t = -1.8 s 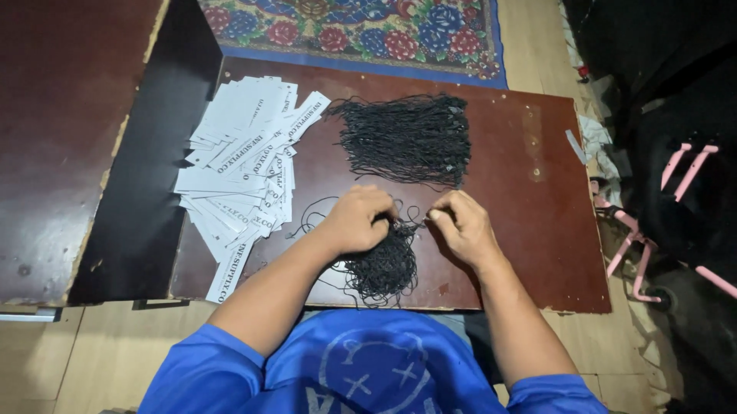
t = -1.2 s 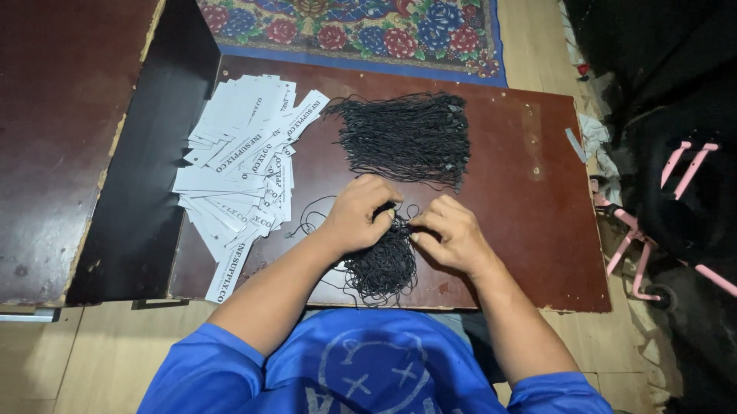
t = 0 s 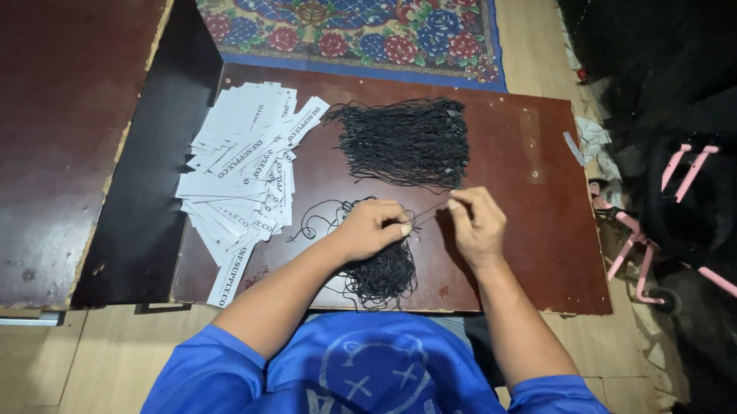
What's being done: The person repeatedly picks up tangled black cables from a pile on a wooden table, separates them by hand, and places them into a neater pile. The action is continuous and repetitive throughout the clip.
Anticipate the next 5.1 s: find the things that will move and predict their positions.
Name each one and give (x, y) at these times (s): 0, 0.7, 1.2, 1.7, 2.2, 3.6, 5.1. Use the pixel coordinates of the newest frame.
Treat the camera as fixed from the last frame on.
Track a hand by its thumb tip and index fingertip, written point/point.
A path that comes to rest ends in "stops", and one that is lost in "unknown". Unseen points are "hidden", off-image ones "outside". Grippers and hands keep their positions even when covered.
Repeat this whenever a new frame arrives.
thin black cord: (427, 214) (427, 202) (417, 197) (406, 192) (406, 193) (407, 191) (407, 186)
left hand: (409, 229)/(406, 231) (386, 202)/(388, 208) (379, 198)/(374, 200) (356, 184)/(346, 185) (353, 184)/(346, 184) (351, 184)/(350, 186) (353, 192)/(355, 185)
right hand: (453, 198)/(452, 196) (490, 186)/(488, 186) (470, 191)/(471, 188) (458, 200)/(460, 196) (455, 203)/(456, 198) (475, 200)/(466, 193) (467, 208)/(458, 201)

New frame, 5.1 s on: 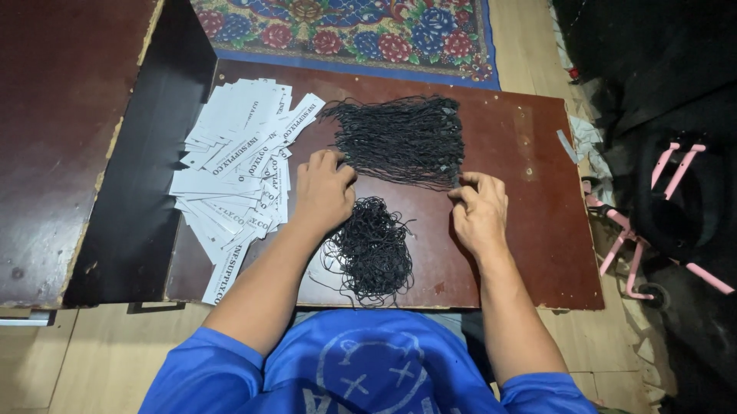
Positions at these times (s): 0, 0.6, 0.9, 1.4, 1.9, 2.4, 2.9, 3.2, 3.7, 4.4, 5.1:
thin black cord: hidden hidden hidden hidden (403, 227) (426, 207) (420, 212) (420, 204) (424, 212) (415, 196) (402, 193)
left hand: (348, 189)/(350, 182) (381, 221)/(379, 209) (372, 203)/(371, 201) (398, 229)/(389, 211) (400, 236)/(393, 227) (388, 230)/(391, 232) (383, 193)/(382, 188) (387, 215)/(385, 201) (401, 206)/(402, 213) (368, 185)/(371, 190) (346, 187)/(342, 184)
right hand: (462, 205)/(453, 198) (405, 233)/(404, 226) (394, 250)/(397, 241) (407, 227)/(405, 224) (408, 226)/(409, 225) (478, 187)/(474, 190) (456, 196)/(454, 198) (462, 189)/(460, 194) (456, 193)/(455, 196) (470, 197)/(469, 198) (457, 201)/(456, 197)

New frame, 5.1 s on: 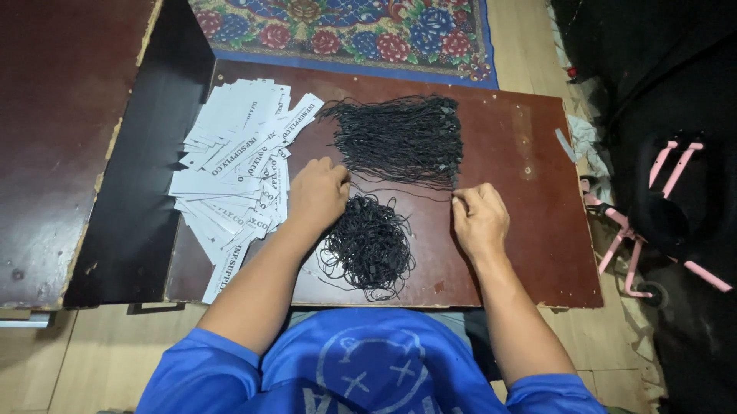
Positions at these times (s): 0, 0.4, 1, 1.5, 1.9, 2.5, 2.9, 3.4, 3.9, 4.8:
left hand: (346, 186)/(341, 183) (357, 190)/(356, 189) (347, 186)/(345, 188) (351, 185)/(352, 184) (398, 221)/(391, 200) (395, 202)/(379, 177) (394, 204)/(378, 180) (392, 200)/(380, 177) (379, 202)/(376, 196) (395, 230)/(391, 223)
right hand: (456, 200)/(455, 196) (464, 204)/(457, 202) (464, 204)/(456, 199) (459, 205)/(453, 198) (427, 217)/(423, 207) (422, 203)/(425, 183) (429, 215)/(431, 199) (427, 207)/(436, 182) (411, 231)/(408, 227) (419, 211)/(417, 210)

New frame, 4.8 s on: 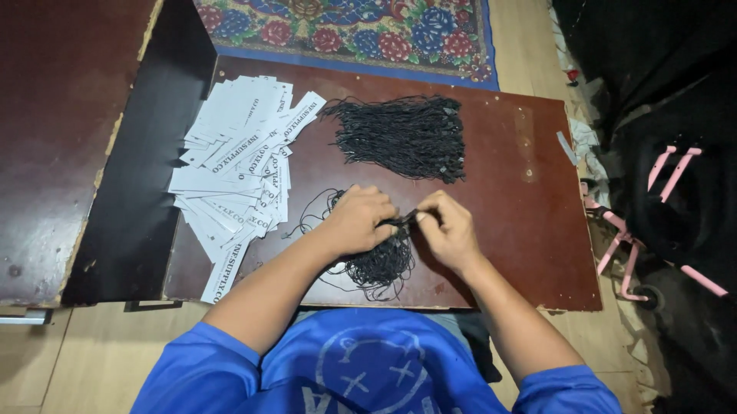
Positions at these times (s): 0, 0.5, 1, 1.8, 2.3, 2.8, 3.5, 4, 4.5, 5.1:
thin black cord: (407, 217) (411, 210) (420, 217) (423, 198) (421, 205) (422, 188) (401, 182) (397, 176) (400, 175) hidden
left hand: (397, 231)/(393, 223) (364, 223)/(373, 221) (412, 242)/(408, 234) (380, 237)/(397, 209) (404, 242)/(419, 191) (384, 183)/(386, 184) (353, 178)/(343, 176) (343, 175)/(342, 176) (353, 182)/(353, 165) (386, 212)/(380, 194)
right hand: (421, 212)/(419, 211) (447, 201)/(443, 193) (433, 206)/(431, 195) (448, 191)/(448, 181) (434, 201)/(433, 195) (470, 186)/(472, 182) (452, 190)/(455, 184) (446, 203)/(440, 198) (453, 201)/(449, 189) (412, 230)/(412, 218)

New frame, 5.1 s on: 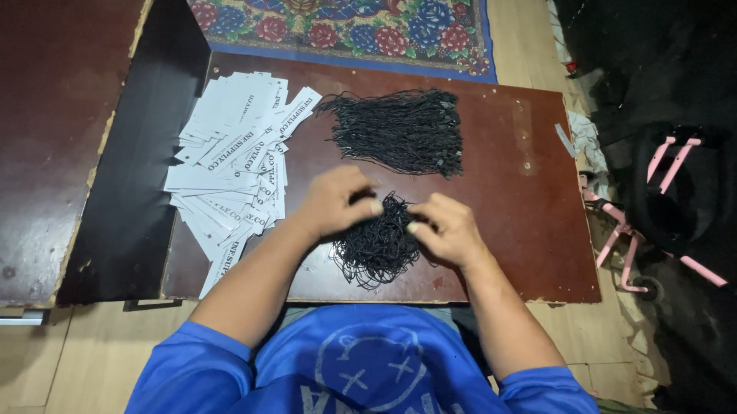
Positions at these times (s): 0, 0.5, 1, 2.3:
left hand: (383, 207)/(377, 189) (371, 210)/(384, 197) (363, 199)/(385, 189) (414, 221)/(406, 218)
right hand: (410, 225)/(410, 213) (423, 210)/(422, 205) (407, 220)/(403, 216) (421, 212)/(416, 204)

